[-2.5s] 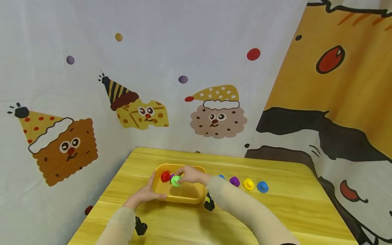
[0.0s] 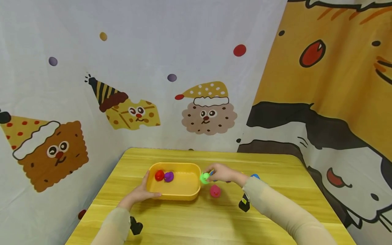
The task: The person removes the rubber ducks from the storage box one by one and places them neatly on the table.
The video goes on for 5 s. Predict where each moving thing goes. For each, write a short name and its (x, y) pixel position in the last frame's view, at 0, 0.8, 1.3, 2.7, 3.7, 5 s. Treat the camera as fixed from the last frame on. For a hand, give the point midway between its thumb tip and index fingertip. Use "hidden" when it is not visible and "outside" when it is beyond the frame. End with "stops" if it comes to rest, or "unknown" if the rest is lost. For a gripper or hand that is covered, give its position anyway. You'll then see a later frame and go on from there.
green rubber duck: (205, 178) (217, 180) (223, 184) (229, 192) stops
right hand: (206, 178) (218, 181) (225, 185) (231, 193) (231, 194) (219, 177)

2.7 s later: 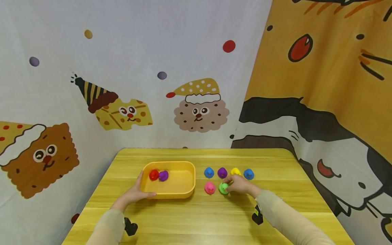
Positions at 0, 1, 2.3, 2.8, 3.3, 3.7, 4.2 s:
right hand: (225, 189) (225, 190) (213, 173) (191, 168) (175, 165) (168, 169) (162, 173)

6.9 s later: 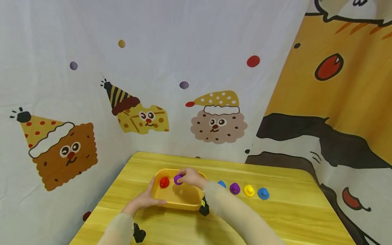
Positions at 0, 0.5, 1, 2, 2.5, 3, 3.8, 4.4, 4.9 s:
purple rubber duck: (178, 180) (185, 178) (192, 178) (207, 179) (214, 179) (221, 179) (232, 183) (239, 190) (246, 195)
right hand: (177, 180) (184, 179) (192, 178) (207, 178) (214, 178) (221, 178) (233, 182) (240, 189) (247, 195)

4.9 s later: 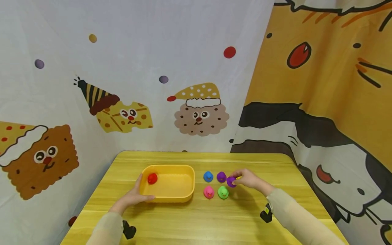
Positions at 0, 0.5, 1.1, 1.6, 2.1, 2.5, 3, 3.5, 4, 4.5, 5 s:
purple rubber duck: (232, 182) (235, 187) (234, 194) stops
right hand: (233, 182) (237, 187) (237, 192) (236, 195) (239, 194) (239, 191) (222, 178) (189, 171) (166, 170) (156, 175) (152, 179)

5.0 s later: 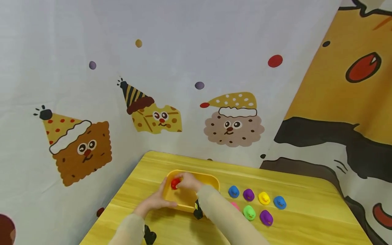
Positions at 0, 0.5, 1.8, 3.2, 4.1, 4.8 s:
red rubber duck: (175, 184) (175, 184) (177, 186) (182, 185) (188, 186) (195, 187)
right hand: (176, 184) (174, 185) (175, 188) (181, 186) (187, 187) (194, 188)

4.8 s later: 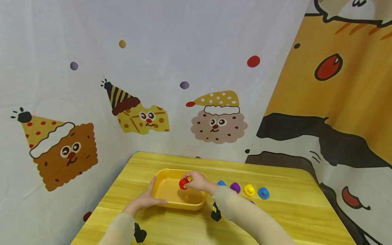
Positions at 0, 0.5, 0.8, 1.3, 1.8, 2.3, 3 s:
red rubber duck: (184, 184) (191, 182) (196, 180) (206, 179) (215, 179) (228, 180) (247, 185)
right hand: (183, 185) (190, 183) (195, 180) (205, 180) (215, 179) (229, 180) (249, 185)

